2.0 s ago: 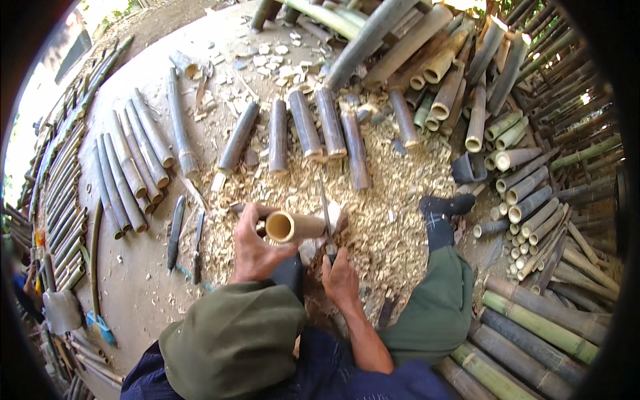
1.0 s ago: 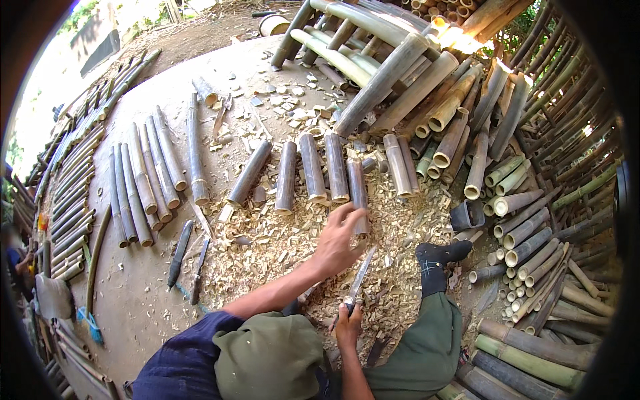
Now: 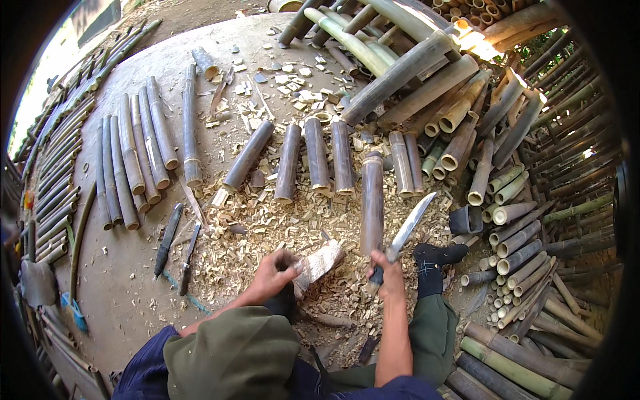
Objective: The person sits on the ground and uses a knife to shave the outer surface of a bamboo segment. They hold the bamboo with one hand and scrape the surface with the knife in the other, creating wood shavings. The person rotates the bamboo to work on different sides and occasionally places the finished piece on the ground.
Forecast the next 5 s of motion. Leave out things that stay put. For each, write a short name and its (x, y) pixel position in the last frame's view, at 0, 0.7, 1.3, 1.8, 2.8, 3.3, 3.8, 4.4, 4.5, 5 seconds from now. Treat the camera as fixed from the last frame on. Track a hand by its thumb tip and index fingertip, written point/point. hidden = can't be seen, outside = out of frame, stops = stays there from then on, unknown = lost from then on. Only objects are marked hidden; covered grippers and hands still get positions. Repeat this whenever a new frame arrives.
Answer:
long knife with dark handle: (402, 236) (347, 276) (340, 275) (330, 258) (353, 264) (333, 263) (334, 260) (357, 257) (335, 260) (335, 256)
dark bamboo segment with node end: (372, 204) (286, 252) (285, 251) (284, 247) (287, 248) (289, 246) (284, 246) (281, 246) (288, 245) (289, 245)
left hand: (301, 270)/(296, 260) (276, 230)/(270, 227) (272, 229)/(264, 227) (277, 231)/(269, 225) (275, 229)/(270, 225) (280, 228)/(274, 223) (276, 232)/(271, 226) (269, 229)/(263, 224) (278, 230)/(272, 222) (278, 232)/(270, 223)
right hand: (375, 252)/(375, 254) (334, 305)/(339, 299) (330, 295)/(338, 296) (329, 285)/(339, 288) (334, 292)/(345, 291) (332, 291)/(342, 293) (331, 286)/(341, 290) (337, 294)/(347, 292) (331, 291)/(340, 294) (331, 291)/(343, 292)

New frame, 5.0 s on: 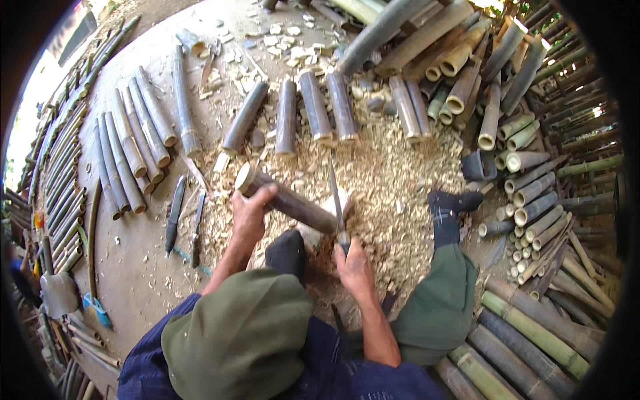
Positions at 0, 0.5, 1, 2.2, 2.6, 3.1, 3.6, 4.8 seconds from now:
long knife with dark handle: (337, 205) (337, 194) (362, 204) (372, 212) (364, 213) (336, 212) (337, 201) (341, 210)
left hand: (272, 187)/(263, 180) (269, 189)/(260, 184) (271, 187)/(263, 180) (280, 187)/(266, 178) (281, 199)/(268, 185) (281, 204)/(269, 186) (275, 214)/(260, 187) (249, 215)/(224, 171)

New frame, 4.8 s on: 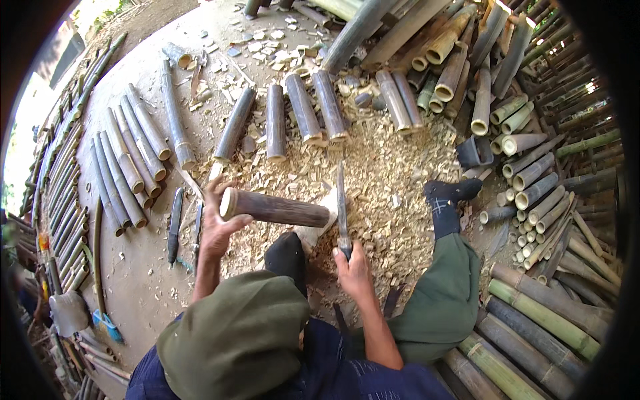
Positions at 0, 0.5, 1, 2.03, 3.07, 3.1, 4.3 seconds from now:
long knife with dark handle: (342, 210) (351, 223) (372, 221) (342, 210) (338, 192) (344, 194) (340, 200)
dark bamboo segment with node end: (276, 209) (274, 181) (290, 194) (290, 211) (279, 212) stops
left hand: (250, 219)/(223, 177) (281, 194)/(289, 165) (282, 192)/(272, 167) (290, 215)/(270, 194) (269, 217)/(248, 192) (263, 213)/(242, 192) (266, 226)/(257, 194)
right hand: (336, 250)/(348, 248) (341, 252)/(348, 249) (351, 255)/(355, 250) (341, 244)/(351, 246) (342, 240)/(353, 235) stops

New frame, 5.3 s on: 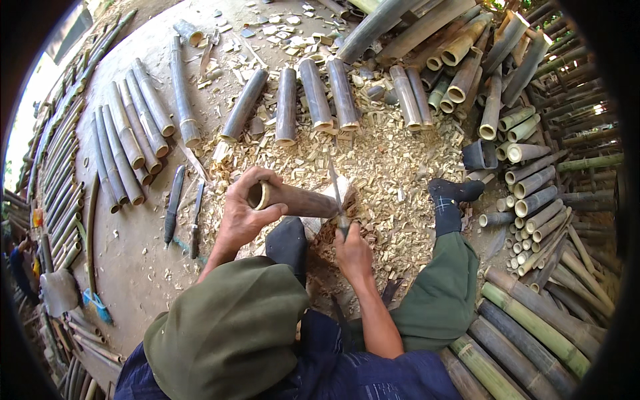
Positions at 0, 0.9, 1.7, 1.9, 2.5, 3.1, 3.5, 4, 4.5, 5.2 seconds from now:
long knife with dark handle: (338, 198) (337, 191) (341, 195) (352, 169) (338, 197) (335, 192) (350, 192) (339, 195) (339, 194) (342, 177)
dark bamboo segment with node end: (293, 200) (296, 196) (295, 194) (280, 195) (291, 197) (287, 199) (289, 200) (293, 195) (272, 193) (277, 197)
left hand: (284, 211)/(280, 187) (288, 197)/(282, 175) (280, 198)/(275, 176) (269, 196)/(259, 178) (282, 197)/(268, 175) (274, 210)/(270, 184) (276, 209)/(271, 184) (283, 199)/(273, 178) (254, 191)/(240, 166) (263, 206)/(255, 181)
right hand: (339, 232)/(349, 234) (343, 221)/(353, 223) (343, 227)/(352, 227) (341, 219)/(350, 218) (334, 234)/(345, 235) (342, 228)/(350, 229) (341, 230)/(349, 231) (337, 226)/(348, 227) (335, 232)/(343, 235) (341, 220)/(350, 221)

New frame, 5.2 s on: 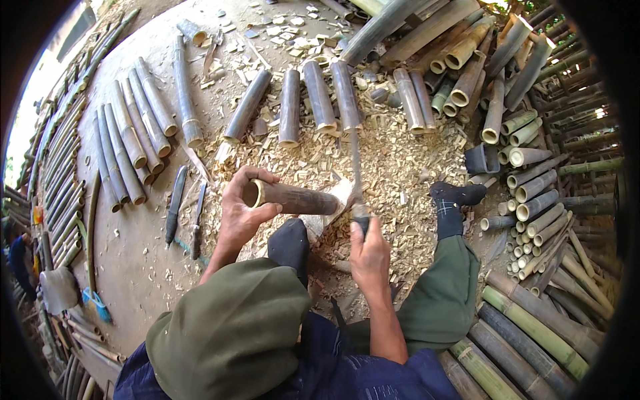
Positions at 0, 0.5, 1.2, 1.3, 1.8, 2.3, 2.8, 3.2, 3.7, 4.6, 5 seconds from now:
long knife with dark handle: (357, 182) (368, 184) (364, 186) (350, 205) (351, 196) (352, 193) (350, 187) (353, 197) (364, 197) (397, 210) (389, 209)
dark bamboo segment with node end: (292, 199) (295, 197) (300, 200) (304, 206) (301, 200) (292, 197) (296, 200) (300, 199) (291, 197) (307, 91) (307, 91)
left hand: (277, 207)/(270, 181) (285, 202)/(272, 178) (287, 210)/(279, 182) (291, 212)/(285, 186) (290, 204)/(278, 179) (271, 195)/(260, 171) (279, 209)/(274, 183) (280, 207)/(275, 181) (270, 202)/(255, 180) (353, 240)/(358, 233) (350, 249)/(352, 238)
right hand: (354, 225)/(363, 226) (351, 231)/(360, 232) (352, 232)/(359, 231) (350, 238)/(359, 241) (345, 231)/(357, 233) (350, 233)/(358, 238) (353, 228)/(362, 229) (351, 231)/(361, 234) (352, 233)/(354, 237) (378, 228)/(367, 224) (373, 227)/(364, 223)

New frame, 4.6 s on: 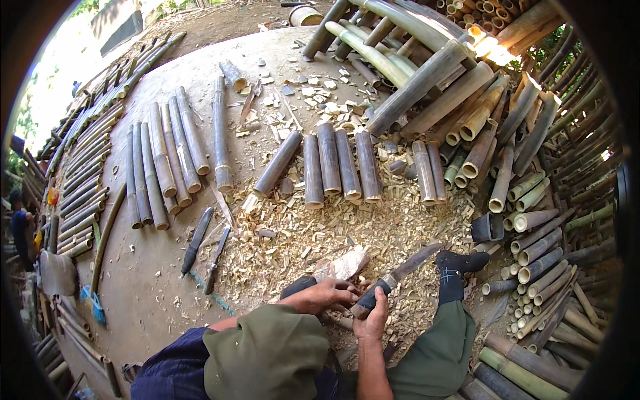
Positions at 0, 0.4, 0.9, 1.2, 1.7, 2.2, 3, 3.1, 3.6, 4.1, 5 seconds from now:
long knife with dark handle: (398, 274) (390, 272) (378, 270) (373, 268) (356, 271) (351, 264) (354, 267) (354, 254) (371, 264) (352, 264) (359, 256)
dark grey-brown bamboo segment: (312, 171) (312, 171) (311, 170) (317, 178) (309, 249) (310, 252) (309, 253) (302, 254) (310, 254) stops
left hand: (355, 299)/(360, 293) (351, 307)/(354, 297) (325, 192)/(302, 183) (321, 202)/(318, 195) (300, 229)/(294, 226) (300, 232)/(293, 231) (301, 242)/(292, 232) (294, 237)/(287, 232) (301, 245)/(293, 235) (302, 240)/(295, 235) (307, 239)/(299, 233)
right hand: (379, 289)/(369, 285) (374, 288)/(366, 284) (362, 296)/(362, 298) (355, 298)/(357, 297) (349, 304)/(357, 300) (348, 298)/(357, 297) (352, 295)/(361, 295) (346, 295)/(357, 293) (353, 296)/(365, 292) (348, 297)/(359, 297) (349, 292)/(361, 293)

